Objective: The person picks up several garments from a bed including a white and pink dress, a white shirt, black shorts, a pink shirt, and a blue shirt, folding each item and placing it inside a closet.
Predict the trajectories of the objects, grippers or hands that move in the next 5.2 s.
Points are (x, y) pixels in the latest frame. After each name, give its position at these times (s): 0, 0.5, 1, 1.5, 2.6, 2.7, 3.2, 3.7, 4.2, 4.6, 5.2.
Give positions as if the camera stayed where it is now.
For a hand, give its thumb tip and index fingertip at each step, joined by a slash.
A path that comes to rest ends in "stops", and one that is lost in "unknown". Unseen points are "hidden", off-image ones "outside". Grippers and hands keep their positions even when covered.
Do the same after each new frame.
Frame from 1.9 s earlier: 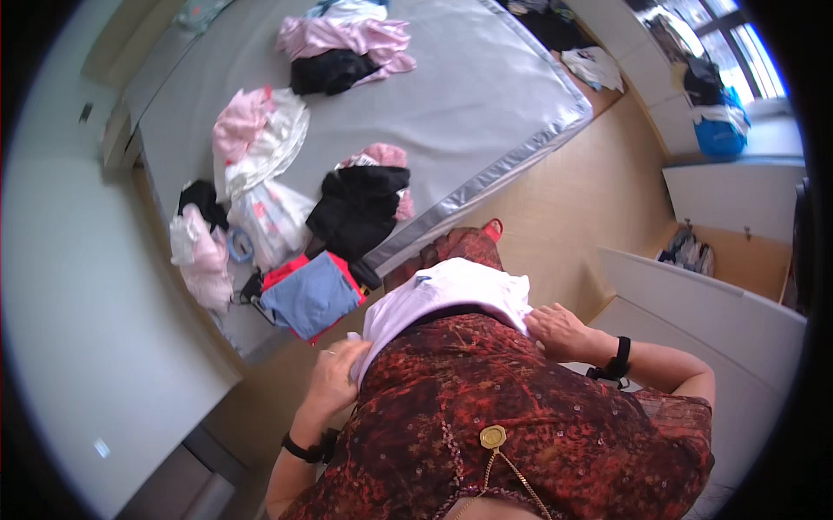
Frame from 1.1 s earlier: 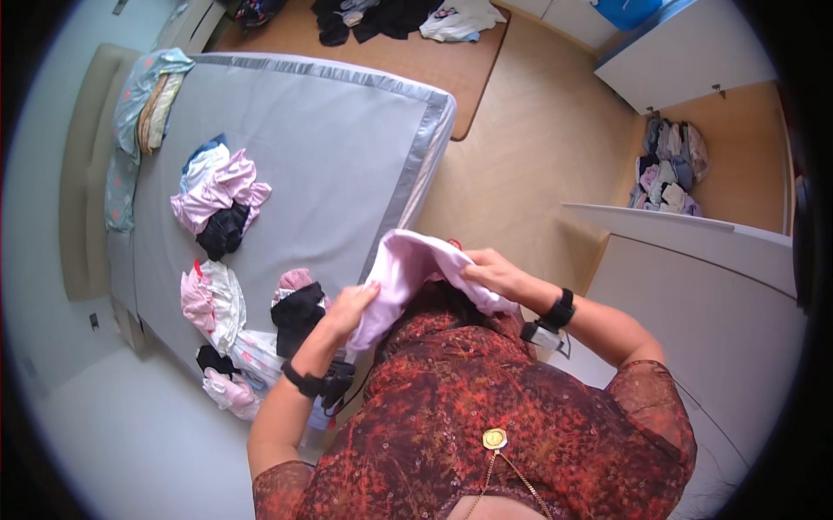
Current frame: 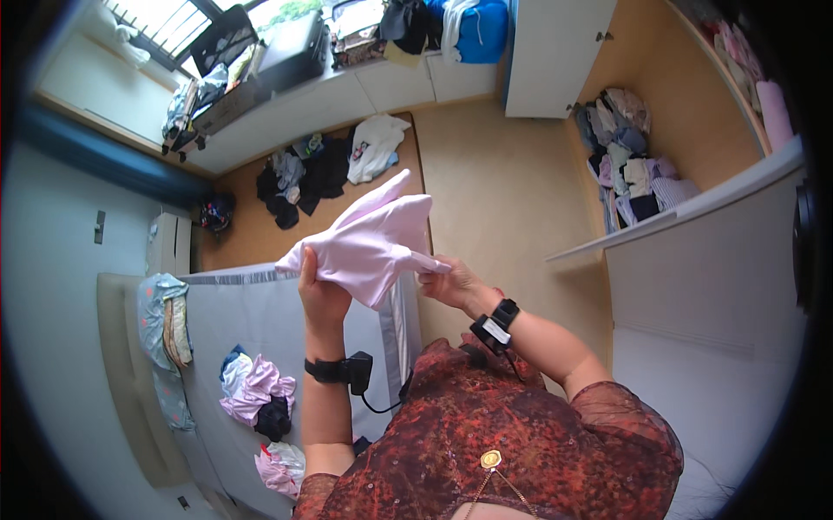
pale pink shirt: (364, 244) (432, 185) (469, 144) (472, 131) (487, 147) (483, 145) (476, 151) (558, 171) (602, 117) (632, 104) (632, 104)
left hand: (309, 247)/(334, 232) (358, 180)/(388, 166) (445, 124)/(466, 109) (486, 128)/(491, 108) (451, 110)/(463, 135) (450, 109)/(465, 135) (451, 128)/(459, 135) (446, 130)/(450, 139) (482, 98)/(485, 107) (480, 98)/(479, 108) (411, 168)/(414, 173)
right hand: (432, 252)/(418, 256) (513, 150)/(499, 137) (535, 138)/(526, 124) (529, 102)/(502, 113) (509, 121)/(505, 122) (508, 119)/(503, 120) (503, 130)/(503, 130) (565, 159)/(566, 160) (622, 106)/(622, 105) (606, 125)/(606, 127) (530, 177)/(528, 181)

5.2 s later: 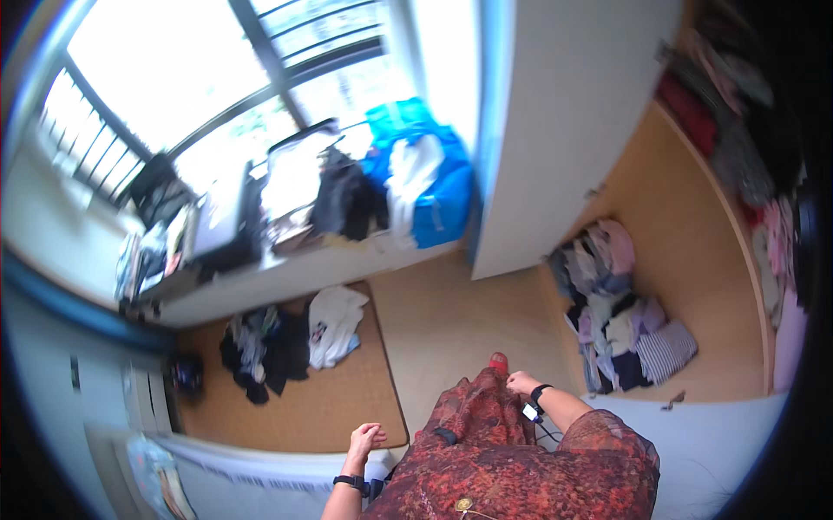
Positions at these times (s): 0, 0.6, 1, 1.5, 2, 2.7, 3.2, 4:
left hand: (375, 426)/(379, 425) (375, 494)/(379, 491) (380, 504)/(383, 503) outside outside outside outside outside
right hand: (503, 387)/(501, 388) (332, 427)/(330, 421) unknown

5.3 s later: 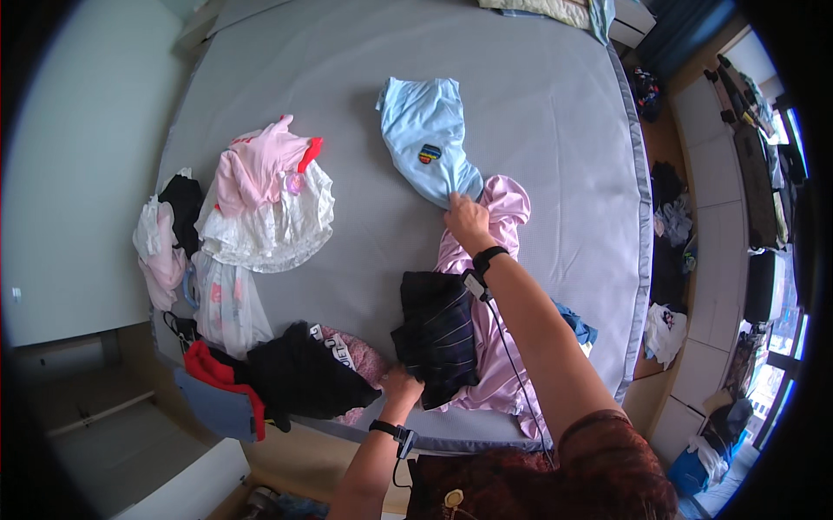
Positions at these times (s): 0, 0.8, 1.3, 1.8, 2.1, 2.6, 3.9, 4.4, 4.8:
light blue T-shirt: (427, 140) (598, 178) (628, 419) (568, 435) (548, 385) (608, 316) (510, 369) (523, 378) (562, 419)
left hand: (419, 378)/(410, 364) (443, 385)/(431, 359) outside/(689, 489) unknown

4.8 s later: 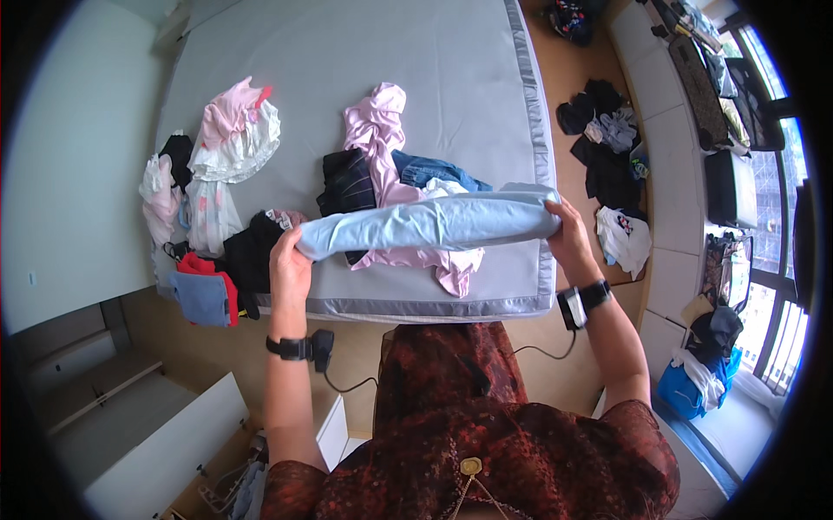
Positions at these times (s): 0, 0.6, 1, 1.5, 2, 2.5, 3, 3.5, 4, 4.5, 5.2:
light blue T-shirt: (429, 221) (453, 357) (451, 339) (437, 294) (477, 258) (532, 247) (542, 356) (543, 375) (575, 474) (577, 465) (577, 465)
left hand: (293, 230)/(303, 225) (395, 406)/(396, 386) (414, 393)/(418, 380) (455, 307)/(463, 312) (492, 273)/(496, 274) (583, 346)/(575, 343) (582, 381)/(574, 375) (592, 390)/(587, 386) (591, 381)/(585, 376) (576, 358)/(570, 354) (419, 274)/(416, 279)
right hand: (553, 205)/(542, 194) (530, 403)/(522, 373) (517, 379)/(512, 373) (486, 323)/(483, 319) (494, 321)/(501, 309) (566, 346)/(566, 338) (576, 416)/(577, 410) (575, 439)/(576, 433) (597, 501)/(600, 500) (560, 405)/(560, 396) (510, 365)/(507, 361)

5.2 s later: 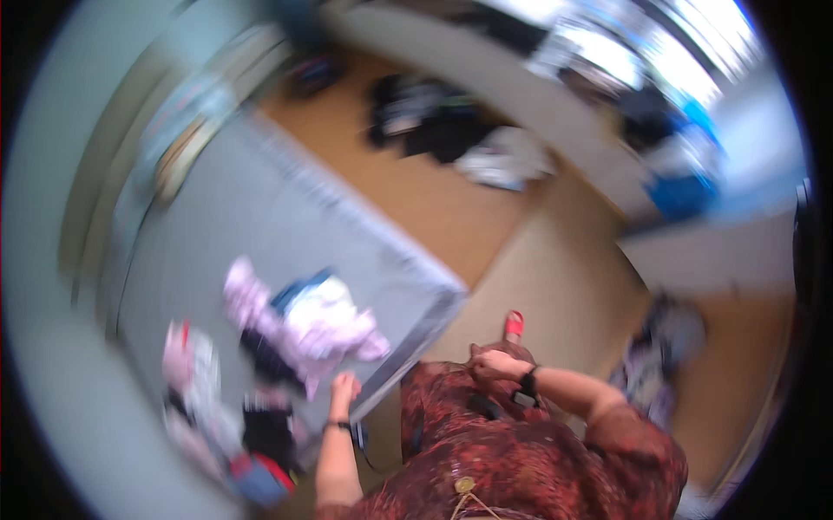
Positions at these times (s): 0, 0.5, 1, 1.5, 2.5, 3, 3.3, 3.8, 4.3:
dark plaid skirt: (269, 357) (269, 357) (270, 365) (163, 391) (345, 344) (291, 374) (339, 376) (410, 402) (428, 391)
left hand: (352, 374)/(356, 377) (278, 389)/(284, 393) (269, 377)/(269, 376) (154, 415)/(149, 405) (286, 388)/(280, 383) (251, 380)/(247, 407) (327, 416)/(290, 390) (390, 458)/(350, 426) (390, 456)/(361, 434)
right hand: (475, 370)/(474, 367) (473, 351)/(473, 349) (439, 358)/(440, 354) (405, 346)/(406, 340) (384, 254)/(351, 273) (313, 261)/(314, 259) (405, 344)/(407, 338) (544, 384)/(552, 380) (527, 364)/(537, 355)

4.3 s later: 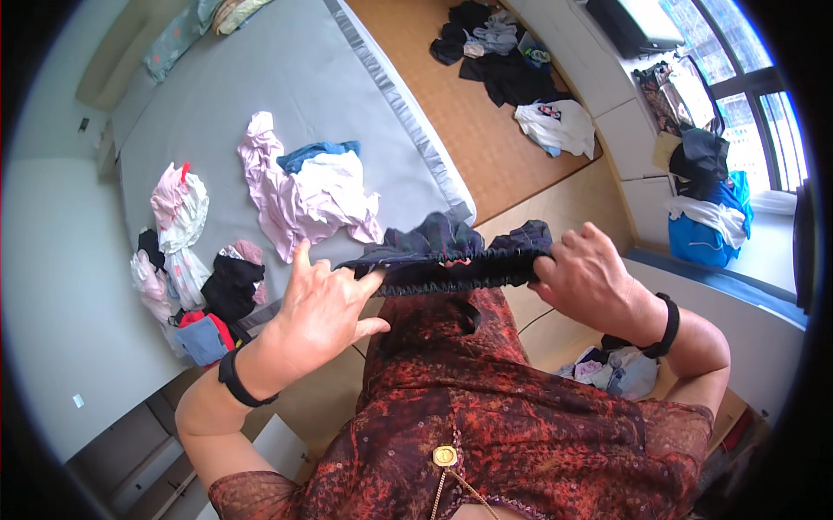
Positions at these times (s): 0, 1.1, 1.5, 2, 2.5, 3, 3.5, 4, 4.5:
dark plaid skirt: (449, 260) (254, 129) (237, 172) (194, 251) (246, 320) (237, 400) (241, 447) (225, 518) outside
left hand: (380, 317)/(362, 283) (213, 136)/(211, 94) (161, 175)/(171, 140) (177, 252)/(207, 194) (217, 350)/(216, 313) (220, 415)/(219, 402) (227, 454)/(226, 449) outside outside
right hand: (544, 276)/(556, 271) (231, 106)/(231, 82) (208, 158)/(194, 125) (78, 201)/(81, 214) (209, 226)/(219, 215) (229, 395)/(209, 382) (228, 396)/(225, 392) (225, 370)/(227, 368) (244, 404)/(246, 402)

